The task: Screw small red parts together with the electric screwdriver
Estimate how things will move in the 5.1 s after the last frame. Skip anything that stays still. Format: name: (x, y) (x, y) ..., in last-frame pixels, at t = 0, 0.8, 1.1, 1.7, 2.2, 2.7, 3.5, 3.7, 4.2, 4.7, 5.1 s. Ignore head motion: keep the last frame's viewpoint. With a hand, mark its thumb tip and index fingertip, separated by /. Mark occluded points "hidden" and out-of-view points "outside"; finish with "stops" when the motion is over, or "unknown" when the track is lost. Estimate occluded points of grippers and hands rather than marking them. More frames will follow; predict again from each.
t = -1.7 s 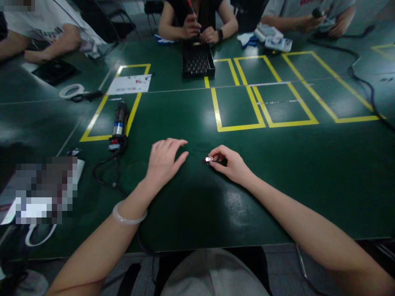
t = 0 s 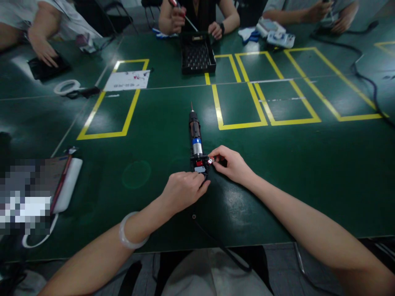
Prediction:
black corded electric screwdriver with blue and silver motor: (196, 141) (195, 141) (195, 141) (172, 130) (104, 129) stops
small red and orange switch part: (212, 160) (207, 163) (205, 164) (176, 153) (109, 146) (105, 144) (197, 164) (201, 166) (204, 166) (204, 169) (206, 164)
left hand: (209, 182)/(200, 185) (208, 183)/(199, 186) (199, 166)/(197, 164) (178, 155)/(178, 146) (116, 146)/(109, 137) (115, 145)/(106, 145) (196, 166)/(202, 156) (199, 170)/(203, 152) (202, 171)/(206, 156) (200, 173)/(208, 157) (201, 171)/(206, 154)
right hand: (216, 163)/(210, 160) (213, 164)/(209, 163) (211, 166)/(205, 165) (212, 167)/(205, 162) (212, 165)/(207, 165) (212, 165)/(207, 165) (208, 166)/(205, 166) (206, 165)/(203, 167) (206, 172)/(204, 164) (203, 174)/(203, 170) (206, 168)/(203, 165)

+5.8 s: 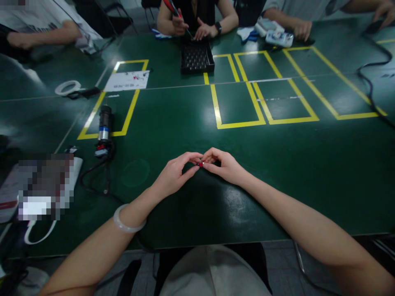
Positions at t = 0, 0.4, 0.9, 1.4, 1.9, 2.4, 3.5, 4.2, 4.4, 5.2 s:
black corded electric screwdriver with blue and silver motor: (104, 129) (104, 129) (107, 128) (137, 132) (196, 136) (198, 136) (172, 125) (118, 120) stops
small red and orange switch part: (202, 163) (206, 159) (207, 158) (206, 157) (209, 157) (207, 157) (172, 145) (124, 137) (120, 135) (200, 163)
left hand: (199, 168)/(203, 157) (160, 148)/(158, 138) (112, 149)/(101, 160) (167, 151)/(157, 158) (204, 177)/(195, 180) (205, 178)/(196, 180) (175, 147)/(174, 133) (130, 139)/(119, 137) (127, 134)/(118, 134) (200, 167)/(205, 149)
right hand: (203, 166)/(202, 163) (208, 163)/(204, 157) (208, 162)/(206, 157) (209, 162)/(206, 156) (212, 161)/(209, 157) (211, 161)/(206, 157) (211, 161)/(205, 162) (211, 162)/(205, 163) (211, 162)/(205, 163) (205, 168)/(199, 164)

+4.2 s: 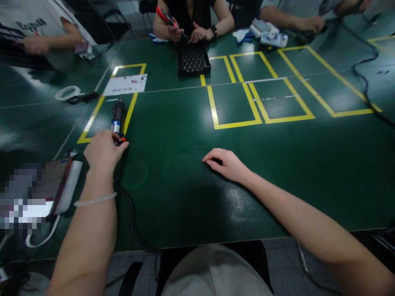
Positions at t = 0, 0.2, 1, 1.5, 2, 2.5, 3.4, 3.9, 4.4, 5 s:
black corded electric screwdriver with blue and silver motor: (117, 123) (116, 124) (116, 123) (116, 123) (116, 123) (116, 123) (120, 121) (146, 127) (192, 136) (194, 137)
small red and orange switch part: (123, 140) (118, 138) (198, 164) (201, 163) (201, 163) (203, 160) (206, 158) stops
left hand: (129, 141)/(118, 140) (125, 137)/(117, 137) (197, 167)/(202, 150) (198, 165)/(200, 147) (200, 168)/(200, 161) (195, 162)/(196, 162) (135, 146)/(123, 151) (170, 150)/(161, 158) (203, 175)/(194, 179) (205, 177)/(195, 181)
right hand: (208, 162)/(203, 163) (208, 162)/(203, 163) (202, 168)/(197, 164) (202, 169)/(201, 162) (204, 166)/(202, 161) (205, 165)/(203, 161) (208, 162)/(206, 158) (210, 158)/(209, 155) (212, 158)/(210, 155) (210, 161)/(209, 159)

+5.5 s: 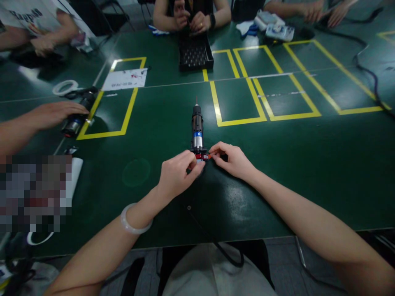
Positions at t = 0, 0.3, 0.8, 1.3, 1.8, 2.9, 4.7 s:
black corded electric screwdriver with blue and silver motor: (197, 134) (198, 134) (186, 130) (131, 121) stops
small red and orange switch part: (207, 156) (208, 156) (190, 154) (138, 137) (136, 137) (207, 156) (209, 154)
left hand: (204, 163)/(196, 167) (211, 163)/(210, 150) (191, 156)/(193, 150) (141, 139)/(134, 130) (142, 138)/(132, 136) (207, 160)/(206, 148) (143, 147)/(129, 158)

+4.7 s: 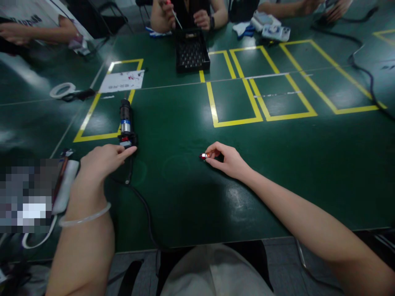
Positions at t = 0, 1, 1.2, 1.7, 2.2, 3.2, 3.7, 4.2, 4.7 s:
black corded electric screwdriver with blue and silver motor: (126, 122) (182, 137) (187, 137) (186, 138) (186, 137) (117, 123) (117, 122) (114, 122) (114, 122)
small red and orange switch part: (205, 155) (205, 154) (206, 156) (203, 159) (200, 160) (123, 140) (123, 136) (194, 164) (198, 164)
left hand: (139, 149)/(125, 160) (202, 173)/(193, 179) (205, 177)/(196, 181) (205, 178)/(195, 182) (202, 166)/(203, 156) (125, 141)/(119, 135) (126, 138)/(120, 135) (193, 163)/(196, 156) (193, 159)/(197, 164)
right hand: (208, 160)/(207, 156) (208, 158)/(206, 154) (209, 160)/(207, 155) (207, 162)/(203, 158) (209, 165)/(201, 160) (208, 164)/(203, 163) (208, 163)/(203, 163) (202, 165)/(199, 163) (200, 168)/(199, 163)

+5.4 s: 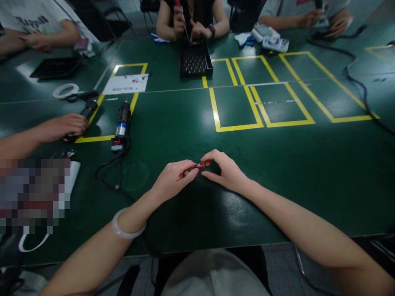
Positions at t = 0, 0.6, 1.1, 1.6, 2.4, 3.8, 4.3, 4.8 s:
black corded electric screwdriver with blue and silver motor: (122, 125) (122, 125) (122, 125) (140, 132) (191, 144) (175, 138) (124, 127) (112, 126)
small red and orange switch part: (202, 165) (206, 164) (206, 162) (207, 158) (206, 162) (187, 157) (152, 150) (121, 143)
left hand: (199, 171)/(197, 176) (171, 155)/(171, 156) (131, 154)/(120, 162) (168, 153)/(159, 158) (208, 182)/(199, 184) (189, 160)/(189, 159) (141, 143)/(138, 140) (127, 145)/(115, 140)
right hand: (204, 172)/(202, 165) (207, 167)/(206, 162) (208, 166)/(206, 161) (207, 162)/(208, 156) (209, 165)/(206, 162) (211, 165)/(204, 166) (211, 164)/(205, 165) unknown

